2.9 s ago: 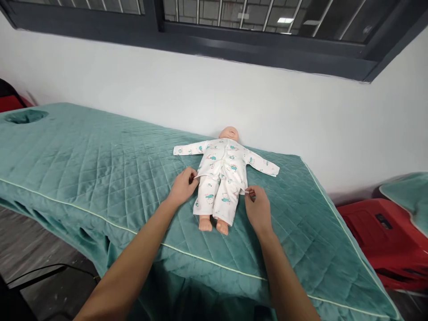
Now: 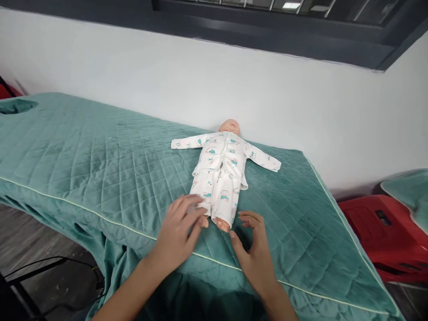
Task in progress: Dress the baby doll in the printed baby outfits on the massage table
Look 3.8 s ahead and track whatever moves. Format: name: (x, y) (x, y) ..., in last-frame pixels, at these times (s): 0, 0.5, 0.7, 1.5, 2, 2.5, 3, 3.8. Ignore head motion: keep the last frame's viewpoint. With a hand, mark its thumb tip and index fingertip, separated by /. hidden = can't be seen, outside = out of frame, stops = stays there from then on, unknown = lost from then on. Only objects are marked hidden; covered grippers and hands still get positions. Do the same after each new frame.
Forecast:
left hand: (199, 218)/(208, 212) (192, 210)/(193, 211) (190, 214)/(191, 214) (179, 150)/(179, 139) (170, 143)/(173, 137) (173, 149)/(174, 140) (196, 175)/(196, 173) (203, 173)/(205, 167)
right hand: (234, 230)/(237, 220) (210, 211)/(204, 210) (208, 212)/(206, 215) (268, 166)/(274, 161) (272, 169)/(278, 165) (257, 169)/(257, 166) (241, 174)/(243, 187) (231, 176)/(232, 170)

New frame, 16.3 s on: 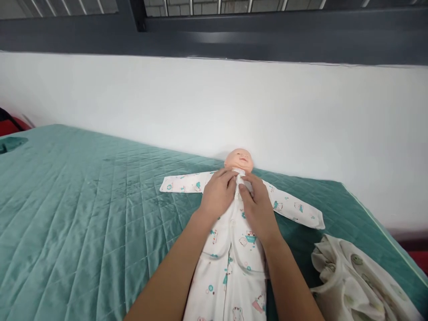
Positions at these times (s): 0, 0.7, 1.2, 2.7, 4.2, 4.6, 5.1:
left hand: (233, 177)/(241, 174) (235, 176)/(243, 174) (238, 177)/(244, 176) (234, 178)/(244, 174) (233, 199)/(238, 194) (236, 198)/(238, 194) (235, 202)/(239, 202)
right hand: (242, 184)/(240, 177) (236, 189)/(236, 176) (236, 189)/(235, 177) (240, 187)/(236, 178) (241, 211)/(241, 200) (241, 211)/(236, 200) (242, 212)/(241, 204)

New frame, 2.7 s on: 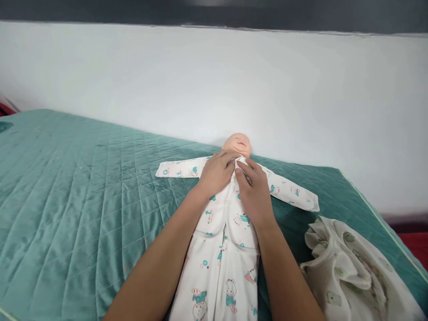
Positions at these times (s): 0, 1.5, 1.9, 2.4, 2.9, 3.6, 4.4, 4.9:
white baby shirt with teal print: (228, 199) (228, 208) stops
left hand: (231, 161)/(242, 157) (230, 181)/(235, 176) (233, 180)/(235, 177) (232, 184)/(236, 184) (229, 204)/(232, 204) stops
right hand: (238, 170)/(234, 161) (238, 193)/(238, 182) (238, 193)/(233, 182) (239, 194)/(238, 186) (234, 203)/(234, 202) (233, 203)/(238, 198) stops

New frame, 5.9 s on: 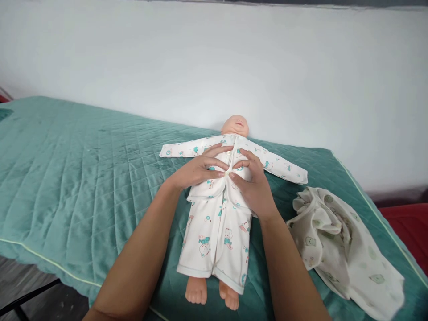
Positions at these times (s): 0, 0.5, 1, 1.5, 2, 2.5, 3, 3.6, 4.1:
left hand: (227, 175)/(232, 174) (227, 176)/(231, 173) (225, 175)/(228, 173) (226, 175)/(230, 175) (233, 175)/(239, 171) (230, 175)/(231, 170) (220, 170)/(229, 159) (216, 163)/(225, 154) (212, 165)/(223, 151)
right hand: (232, 173)/(235, 169) (231, 173)/(235, 169) (231, 175)/(235, 168) (233, 175)/(236, 169) (238, 171)/(240, 167) (235, 171)/(240, 169) (254, 163)/(258, 165) (248, 164)/(254, 161) (245, 164)/(250, 159)

